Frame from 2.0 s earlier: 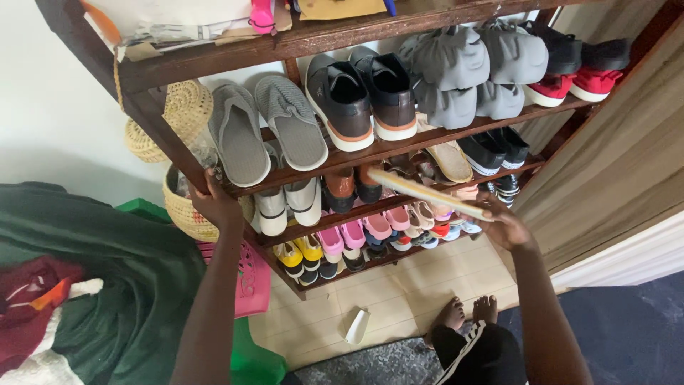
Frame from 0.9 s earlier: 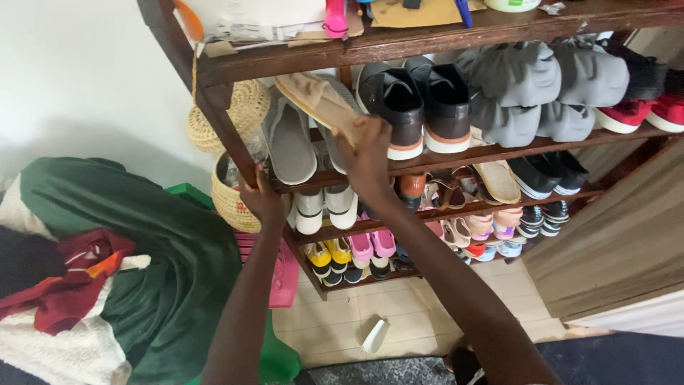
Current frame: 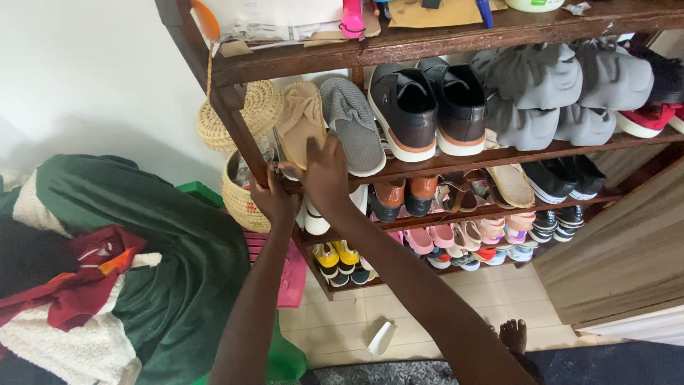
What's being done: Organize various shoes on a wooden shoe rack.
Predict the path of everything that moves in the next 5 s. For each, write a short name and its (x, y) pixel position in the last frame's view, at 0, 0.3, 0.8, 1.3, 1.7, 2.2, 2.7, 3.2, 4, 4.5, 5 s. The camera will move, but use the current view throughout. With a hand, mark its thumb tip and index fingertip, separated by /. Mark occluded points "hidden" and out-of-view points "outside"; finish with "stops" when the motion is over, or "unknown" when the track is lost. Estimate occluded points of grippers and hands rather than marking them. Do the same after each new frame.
beige knotted slipper: (509, 183) (509, 183) (509, 183) (509, 183) (509, 183) (509, 183) (515, 181) (528, 185) (538, 225) (448, 146) (368, 115)
right hand: (283, 163)/(313, 138) (279, 169)/(310, 138) (284, 180)/(314, 142) (336, 229)/(345, 208) (437, 222)/(457, 214) (497, 201)/(526, 189) (495, 200)/(527, 186) (512, 200)/(526, 188) (573, 238)/(580, 219) (522, 209)/(515, 187) (382, 164)/(392, 144)

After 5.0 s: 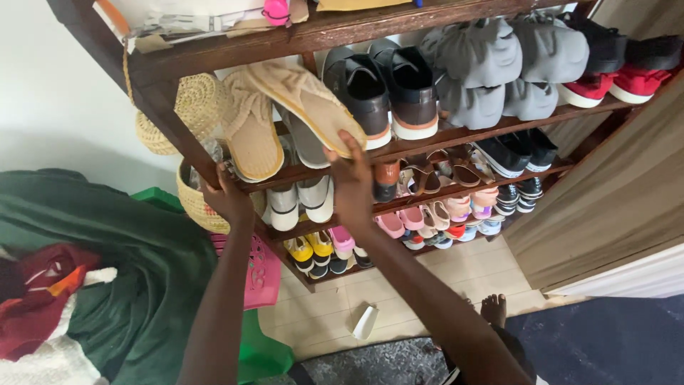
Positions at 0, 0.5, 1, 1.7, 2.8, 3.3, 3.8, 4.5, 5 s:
beige knotted slipper: (251, 128) (251, 128) (251, 128) (251, 128) (246, 121) (244, 122) (249, 119) (262, 147) (262, 147)
right hand: (330, 154)/(340, 132) (297, 156)/(309, 130) (328, 157)/(341, 131) (302, 163)/(338, 121) (229, 180)/(258, 130) (232, 175)/(261, 128) (238, 172)/(273, 133) (272, 204)/(289, 167) (337, 291)/(347, 255)

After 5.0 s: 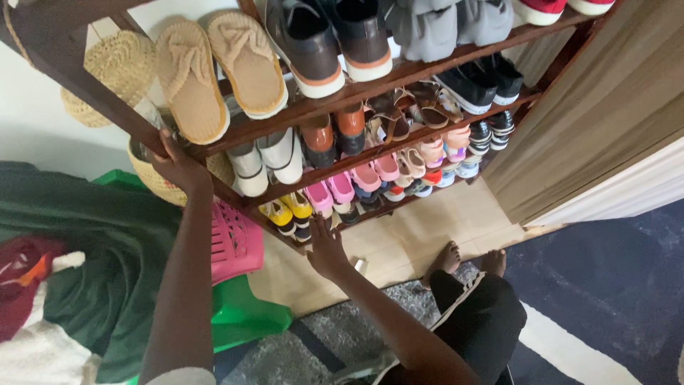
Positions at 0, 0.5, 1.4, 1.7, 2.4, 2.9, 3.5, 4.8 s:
left hand: (165, 132)/(165, 135) (163, 132)/(152, 127) (338, 251)/(315, 234) (344, 241)/(337, 211) (338, 215)/(343, 187) (341, 221)/(342, 190) (379, 220)/(375, 192) (392, 125)/(384, 133)
right hand: (308, 253)/(314, 217) (336, 255)/(353, 226) (378, 218)/(386, 199) (380, 206)/(386, 185) (377, 200)/(383, 179) (379, 201)/(387, 181) (391, 192)/(398, 171) (420, 180)/(424, 167)

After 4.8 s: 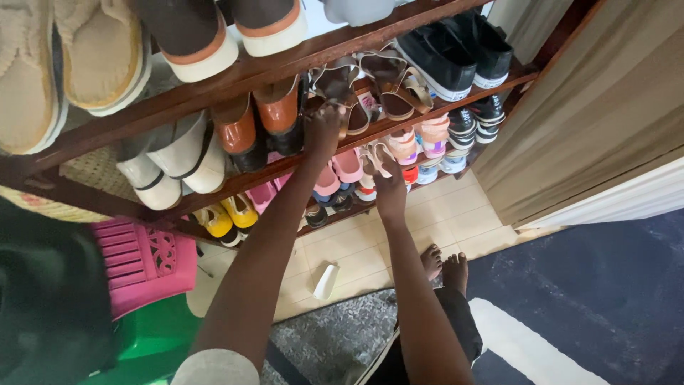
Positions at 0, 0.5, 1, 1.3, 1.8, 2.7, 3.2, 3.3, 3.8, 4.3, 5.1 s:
black sneaker with white sole: (438, 61) (438, 61) (438, 61) (438, 61) (438, 61) (423, 65) (434, 58) (434, 59) (432, 58) (438, 59) (438, 59)
left hand: (343, 105)/(338, 116) (337, 114)/(324, 116) (345, 122)/(328, 128) (343, 119)/(324, 130) (342, 119)/(323, 129) (341, 121)/(320, 128) (339, 120)/(320, 128) (339, 119)/(318, 124) (338, 121)/(318, 128) (337, 120)/(315, 118) (351, 126)/(331, 112)
right hand: (376, 173)/(384, 157) (438, 135)/(441, 119) (486, 71)/(490, 52) (500, 64)/(508, 57) (503, 63)/(522, 51) (425, 94)/(448, 68) (439, 85)/(462, 60) (439, 86)/(463, 61) (434, 89)/(460, 61) (400, 88)/(424, 65) (382, 109)/(391, 88)

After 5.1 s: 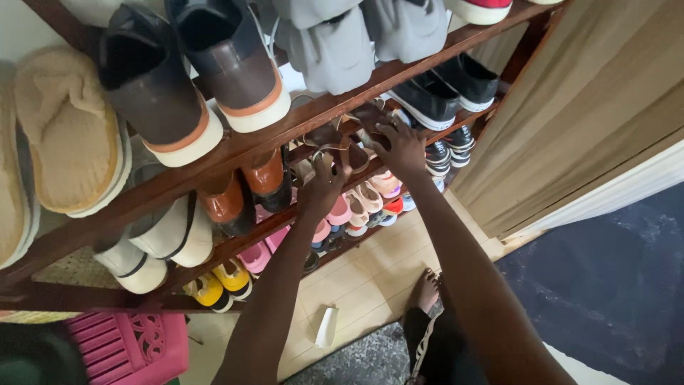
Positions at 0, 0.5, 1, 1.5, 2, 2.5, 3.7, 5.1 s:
black flat shoe: hidden outside outside outside outside outside (367, 135) (341, 143)
brown strappy sandal: (377, 125) (388, 130) (393, 125) stops
left hand: (344, 167)/(320, 154) (350, 205)/(333, 184) (344, 198)/(336, 199) (352, 201)/(338, 192) (352, 204)/(339, 194) (354, 204)/(340, 194) (347, 193)/(341, 196) (342, 190)/(331, 189)
right hand: (374, 146)/(379, 124) (375, 149)/(384, 127) (436, 141)/(434, 137) outside outside outside (364, 155)/(380, 139) (358, 208)/(372, 158)

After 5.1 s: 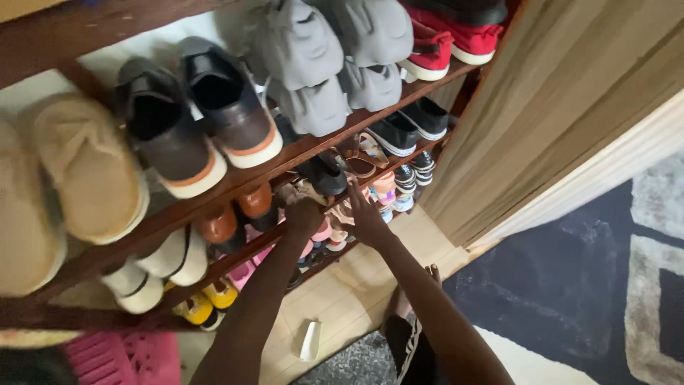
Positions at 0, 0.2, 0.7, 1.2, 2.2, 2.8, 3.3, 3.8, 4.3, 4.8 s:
black flat shoe: (465, 10) (465, 10) (465, 10) outside (470, 128) (370, 154) (351, 146) stops
red sneaker with white sole: (425, 51) (425, 51) (425, 51) (425, 51) (425, 51) (425, 51) (425, 51) (425, 51) (424, 32) (423, 33)
left hand: (325, 212)/(315, 211) (327, 219)/(321, 214) (283, 180)/(298, 175) (284, 180)/(294, 173) (283, 175)/(308, 161) (290, 172)/(312, 159) (289, 174)/(313, 159) (291, 169)/(306, 158) stops
right hand: (340, 228)/(351, 183) (365, 223)/(377, 187) (446, 87)/(457, 60) (462, 15)/outside (454, 186)/(475, 196) (378, 179)/(403, 174) (355, 164)/(372, 145) (390, 147)/(412, 133) (411, 56)/(460, 13) (406, 66)/(445, 21)

